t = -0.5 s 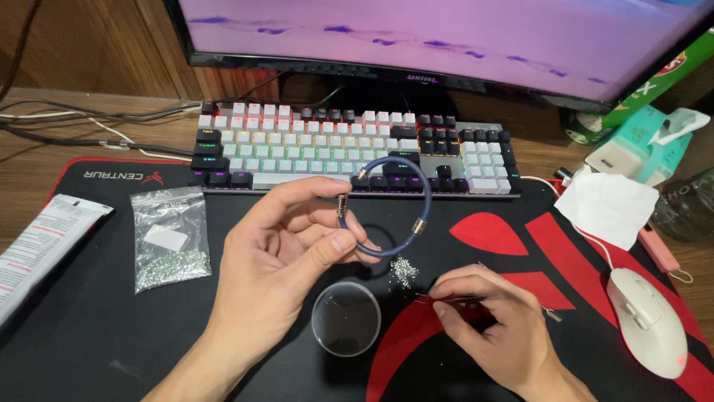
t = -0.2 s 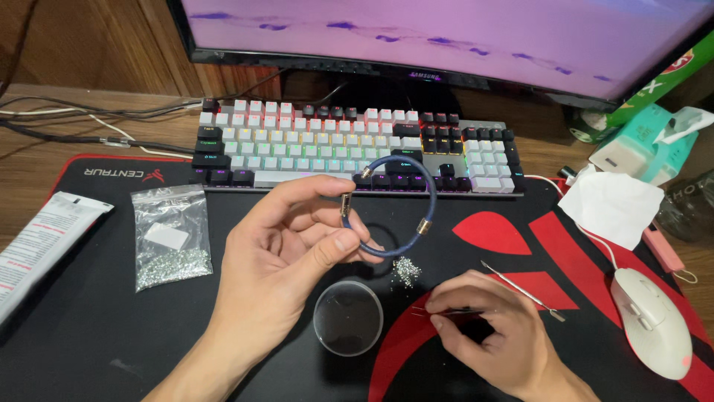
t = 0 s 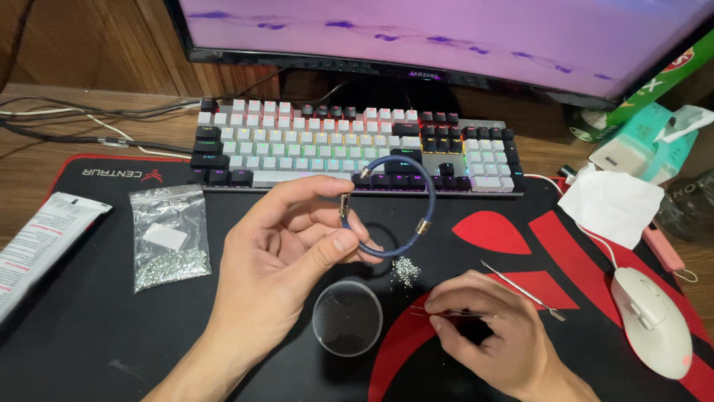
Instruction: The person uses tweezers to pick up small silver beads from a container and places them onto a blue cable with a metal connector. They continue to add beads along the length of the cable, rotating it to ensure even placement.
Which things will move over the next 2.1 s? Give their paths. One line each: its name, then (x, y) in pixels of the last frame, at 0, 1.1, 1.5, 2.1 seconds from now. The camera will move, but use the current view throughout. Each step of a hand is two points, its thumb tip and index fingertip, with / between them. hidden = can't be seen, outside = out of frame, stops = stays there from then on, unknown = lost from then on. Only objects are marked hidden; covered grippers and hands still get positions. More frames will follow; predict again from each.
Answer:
dark metal tweezers: (453, 314) (459, 305) (464, 299) (478, 292)
right hand: (433, 315)/(428, 311) (439, 304)/(432, 304) (444, 301)/(441, 297) (456, 293)/(446, 290)

